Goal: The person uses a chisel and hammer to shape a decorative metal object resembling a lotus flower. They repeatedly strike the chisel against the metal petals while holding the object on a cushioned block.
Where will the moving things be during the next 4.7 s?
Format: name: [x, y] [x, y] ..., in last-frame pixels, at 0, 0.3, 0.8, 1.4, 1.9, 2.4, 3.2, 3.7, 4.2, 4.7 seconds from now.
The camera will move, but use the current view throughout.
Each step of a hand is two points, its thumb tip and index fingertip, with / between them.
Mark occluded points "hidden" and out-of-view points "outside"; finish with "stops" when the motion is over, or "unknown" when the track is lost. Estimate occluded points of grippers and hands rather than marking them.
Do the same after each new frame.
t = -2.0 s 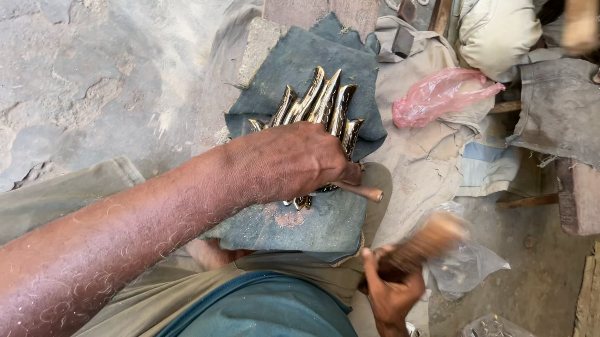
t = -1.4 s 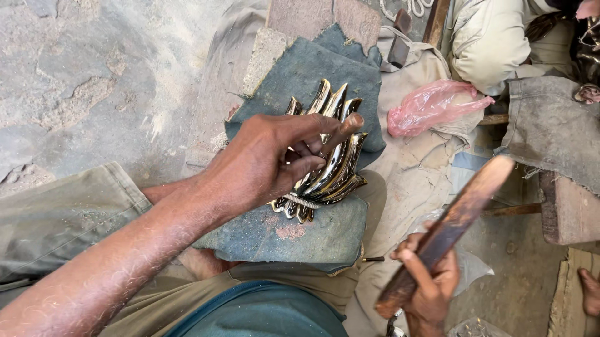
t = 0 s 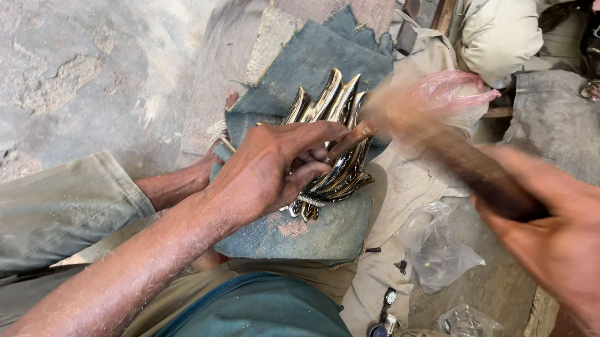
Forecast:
small chisel with wooden handle: [347, 142] [335, 144] [318, 140] [294, 151] [351, 164] [373, 197] [286, 112] [370, 88] [379, 92] [372, 92]
wooden mallet stick: [459, 159] [472, 118] [429, 130] [426, 137] [456, 174] [415, 233] [376, 229] [377, 228] [485, 148] [433, 78]
left hand: [325, 171]/[344, 133] [319, 177]/[333, 134] [318, 174]/[321, 130] [307, 178]/[291, 135] [332, 184]/[353, 158] [345, 188]/[375, 186] [297, 139]/[300, 119] [350, 125]/[364, 84] [358, 120]/[381, 86] [348, 118]/[367, 95]
right hand: [473, 195]/[480, 160] [470, 195]/[496, 142] [473, 177]/[479, 136] [443, 208]/[469, 160] [452, 225]/[478, 213] [384, 249]/[397, 245] [364, 220]/[367, 218] [365, 221]/[367, 218] [419, 188]/[441, 157] [445, 139]/[454, 96]

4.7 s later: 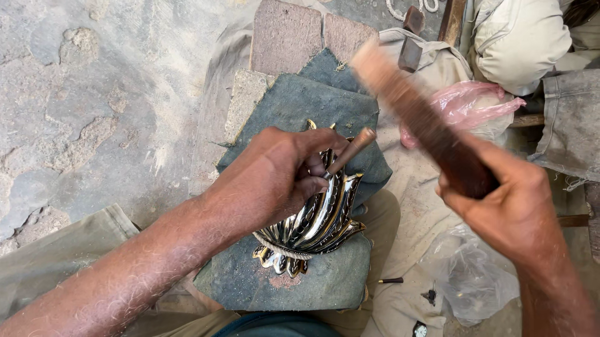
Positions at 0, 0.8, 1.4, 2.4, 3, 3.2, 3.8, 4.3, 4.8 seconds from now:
small chisel with wooden handle: [349, 153] [290, 142] [323, 139] [336, 142] [368, 184] [374, 202] [372, 230] [374, 198] [371, 187]
wooden mallet stick: [427, 122] [486, 41] [534, 128] [442, 104] [446, 198] [424, 228] [492, 295] [499, 290] [487, 250]
left hand: [324, 182]/[345, 155] [304, 179]/[291, 147] [319, 181]/[312, 154] [324, 179]/[331, 147] [340, 189]/[366, 175] [347, 198]/[379, 188] [335, 228]/[381, 220] [331, 198]/[356, 197] [338, 207]/[370, 183]
right hand: [444, 189]/[452, 142] [446, 90]/[442, 32] [478, 151]/[504, 83] [435, 171]/[432, 116] [423, 240]/[444, 199] [405, 261]/[422, 248] [414, 280]/[460, 273] [411, 268]/[448, 261] [416, 279]/[442, 249]

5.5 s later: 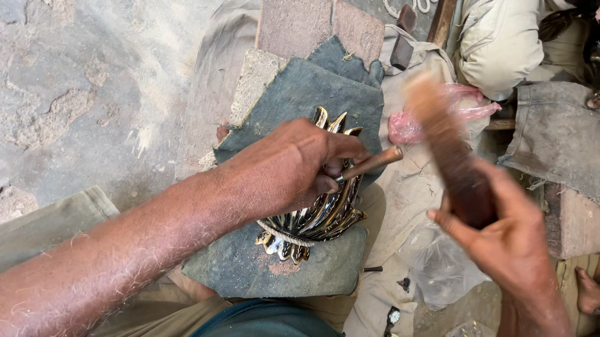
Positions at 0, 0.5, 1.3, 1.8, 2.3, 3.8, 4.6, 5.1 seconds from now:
small chisel with wooden handle: [368, 164] [328, 140] [357, 148] [368, 146] [380, 177] [378, 184] [378, 201] [356, 164]
wooden mallet stick: [452, 154] [418, 85] [513, 118] [478, 150] [472, 213] [484, 268] [502, 267] [485, 158]
left hand: [331, 184]/[369, 157] [315, 181]/[327, 138] [339, 180]/[356, 145] [342, 169]/[365, 144] [348, 176]/[359, 177] [341, 195]/[381, 170] [339, 188]/[384, 185] [325, 189]/[353, 151]
right hand: [436, 219]/[457, 179] [451, 157]/[450, 109] [447, 166]/[471, 146] [435, 198]/[448, 178] [411, 239]/[424, 223] [412, 284]/[444, 251] [424, 278]/[445, 267] [471, 230]/[494, 188]

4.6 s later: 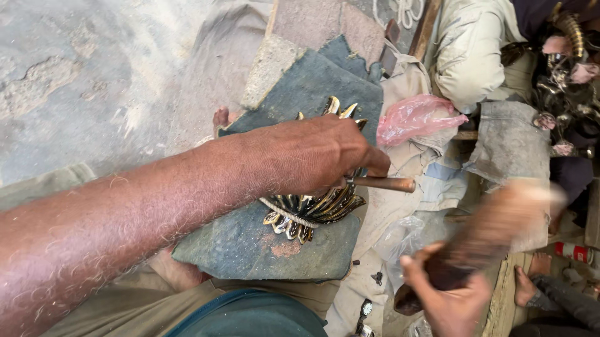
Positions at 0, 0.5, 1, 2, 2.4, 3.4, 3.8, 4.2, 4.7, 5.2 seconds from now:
small chisel with wooden handle: [382, 183] [366, 149] [346, 135] [318, 118] [373, 159] [374, 201] [364, 163] [364, 160] [351, 149] [320, 125]
wooden mallet stick: [473, 245] [464, 152] [508, 85] [421, 86] [508, 175] [452, 256] [491, 246] [458, 196] [454, 173] [438, 109]
left hand: [347, 171]/[388, 169] [334, 172]/[363, 137] [324, 166]/[346, 128] [321, 160]/[317, 126] [341, 176]/[369, 150] [353, 178]/[368, 187] [340, 178]/[366, 157] [336, 181]/[367, 153] [334, 174]/[357, 141] [314, 165]/[317, 136]
right hand: [408, 260]/[426, 249] [451, 213]/[472, 177] [461, 170]/[481, 122] [460, 134]/[458, 80] [440, 209]/[451, 168] [391, 255]/[405, 251] [426, 258]/[450, 243] [440, 236]/[470, 203] [461, 214]/[479, 183] [472, 141]/[475, 111]

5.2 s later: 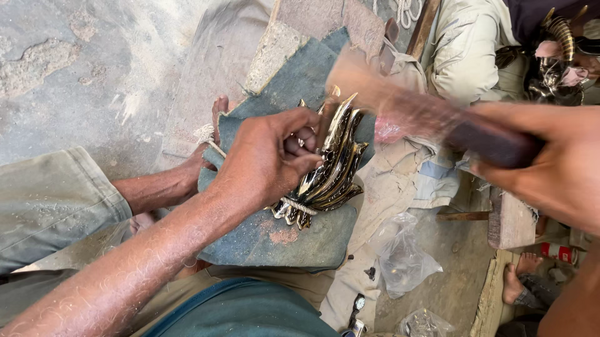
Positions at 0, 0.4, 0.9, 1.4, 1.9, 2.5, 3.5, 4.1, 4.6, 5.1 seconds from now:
small chisel with wooden handle: [324, 124] [300, 119] [334, 129] [347, 132] [371, 161] [375, 182] [362, 164] [362, 172] [354, 152] [352, 170]
wooden mallet stick: [436, 114] [506, 47] [470, 100] [512, 173] [439, 184] [446, 216] [528, 199] [488, 197] [540, 196] [437, 180]
left hand: [317, 163]/[321, 135] [310, 157]/[300, 141] [322, 161]/[338, 132] [327, 165]/[338, 138] [335, 176]/[369, 152] [342, 177]/[378, 170] [324, 179]/[364, 152] [328, 186]/[365, 156] [325, 179]/[355, 145] [328, 189]/[364, 158]
right hand: [468, 145]/[471, 117] [451, 65]/[470, 33] [457, 131]/[468, 88] [440, 219]/[454, 198] [425, 228]/[437, 210] [419, 241]/[430, 234] [457, 221]/[470, 213] [451, 223]/[462, 220] [466, 201]/[478, 200] [445, 225]/[456, 206]

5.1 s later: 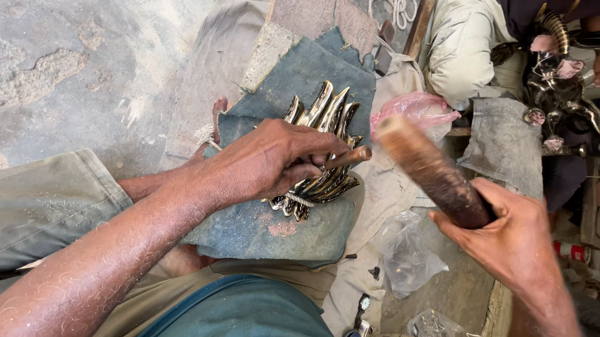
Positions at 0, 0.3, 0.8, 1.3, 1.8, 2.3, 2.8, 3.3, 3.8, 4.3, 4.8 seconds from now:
small chisel with wooden handle: [345, 159] [331, 160] [306, 247] [323, 240] [311, 232] [362, 110] [371, 101] [370, 102] [369, 104] [381, 127] [390, 160]
wooden mallet stick: [435, 172] [419, 176] [486, 263] [470, 260] [441, 196] [417, 165] [491, 160] [512, 128] [454, 125] [458, 154] [514, 203]
left hand: [323, 179]/[355, 147] [316, 180]/[341, 160] [297, 265]/[309, 244] [318, 253]/[334, 234] [313, 253]/[318, 227] [356, 143]/[362, 116] [350, 133]/[367, 94] [347, 131]/[370, 94] [350, 135]/[370, 96] [340, 143]/[383, 115] [349, 166]/[390, 154]
right hand: [445, 217]/[456, 198] [427, 219]/[442, 206] [400, 240]/[411, 239] [379, 239]/[395, 236] [372, 210]/[382, 205] [363, 192]/[366, 191] [431, 187]/[448, 156] [444, 178]/[463, 150] [451, 178]/[451, 148] [444, 202]/[445, 178] [459, 211]/[466, 200]

